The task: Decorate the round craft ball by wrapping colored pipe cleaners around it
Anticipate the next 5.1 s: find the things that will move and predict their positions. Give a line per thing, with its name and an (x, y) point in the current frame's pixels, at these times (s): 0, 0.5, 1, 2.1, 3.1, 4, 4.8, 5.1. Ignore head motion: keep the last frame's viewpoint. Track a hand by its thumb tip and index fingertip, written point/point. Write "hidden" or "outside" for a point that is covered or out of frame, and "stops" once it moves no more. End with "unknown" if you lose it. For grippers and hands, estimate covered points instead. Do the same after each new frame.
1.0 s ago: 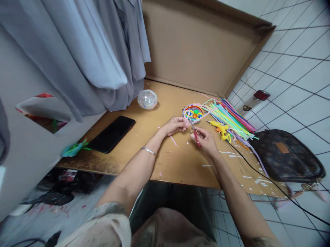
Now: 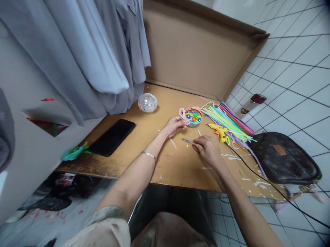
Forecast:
left hand: (190, 122)/(187, 122) (186, 118)/(183, 119) (184, 119)/(182, 117) (186, 120)/(179, 119) (188, 122)/(181, 121) (190, 125)/(185, 122) (188, 120)/(182, 121) (188, 120)/(183, 122)
right hand: (196, 143)/(193, 141) (183, 118)/(184, 118) (187, 118)/(188, 121) (185, 121)/(187, 121) (185, 122)/(186, 121) (187, 121)/(188, 123) stops

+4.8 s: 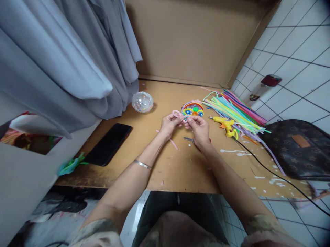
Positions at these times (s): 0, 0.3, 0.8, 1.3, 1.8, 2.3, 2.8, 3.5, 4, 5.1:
pink looped pipe cleaner: (179, 116) (181, 116) (181, 116) (184, 118) (185, 120) stops
left hand: (187, 117)/(181, 119) (187, 118)/(182, 120) (188, 119)/(183, 121) (185, 116)/(183, 114) (185, 118)/(185, 121) (186, 119)/(186, 120) (186, 120)/(188, 121) (187, 119)/(187, 122) (186, 119)/(187, 124) (187, 119)/(188, 121)

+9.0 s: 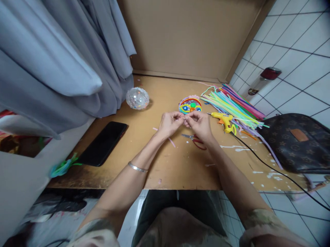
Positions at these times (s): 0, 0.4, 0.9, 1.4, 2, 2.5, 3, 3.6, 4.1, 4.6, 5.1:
pink looped pipe cleaner: (185, 118) (184, 118) (184, 118) (184, 116) (186, 117) (188, 116) (188, 116) (188, 116) (186, 115) (181, 112) (181, 113)
left hand: (185, 118)/(185, 122) (185, 117)/(186, 119) (184, 115)/(184, 120) (186, 112)/(182, 111) (186, 111)/(184, 116) (188, 111)/(187, 114) (189, 113)/(186, 118) (190, 115)/(187, 118) (189, 115)/(185, 118) (185, 110)/(180, 114) (185, 111)/(181, 116)
right hand: (183, 116)/(185, 120) (186, 116)/(185, 122) (185, 113)/(185, 117) (184, 113)/(185, 117) (191, 110)/(191, 116) (194, 109)/(194, 115) (195, 112)/(194, 115) (194, 112)/(194, 115) (194, 110)/(193, 115) (184, 116)/(186, 118) (183, 117)/(187, 122)

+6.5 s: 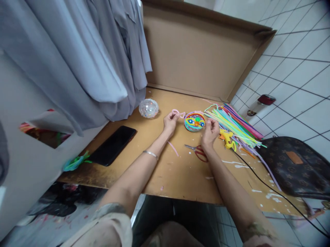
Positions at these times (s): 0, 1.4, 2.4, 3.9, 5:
pink looped pipe cleaner: (178, 114) (185, 118) (181, 115) stops
left hand: (182, 114)/(177, 117) (185, 119)/(183, 120) (185, 116)/(182, 118) stops
right hand: (208, 120)/(206, 121) (198, 116)/(193, 122) (206, 115)/(205, 115) (197, 122)/(201, 115) (194, 124)/(199, 115)

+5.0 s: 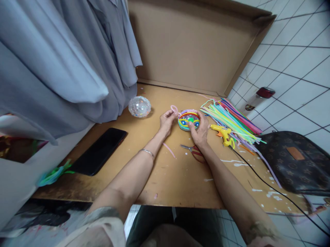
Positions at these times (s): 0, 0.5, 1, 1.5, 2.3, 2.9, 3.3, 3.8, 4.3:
pink looped pipe cleaner: (176, 111) (177, 111) (175, 111) (175, 112) (175, 113) (176, 114) (169, 115) (172, 120) (183, 116)
left hand: (180, 112)/(177, 114) (181, 112)/(178, 114) (179, 111)/(176, 115) (179, 112)/(176, 116) (179, 114)/(177, 116) (182, 116)/(177, 116) (164, 115)/(164, 108) (170, 121)/(172, 121) (180, 114)/(180, 115)
right hand: (190, 122)/(196, 112) (191, 122)/(197, 112) (192, 122)/(197, 112) (192, 122)/(198, 112) (192, 122)/(198, 112) (192, 122)/(198, 112) (193, 121)/(197, 112) (198, 120)/(201, 112) (186, 123)/(188, 114)

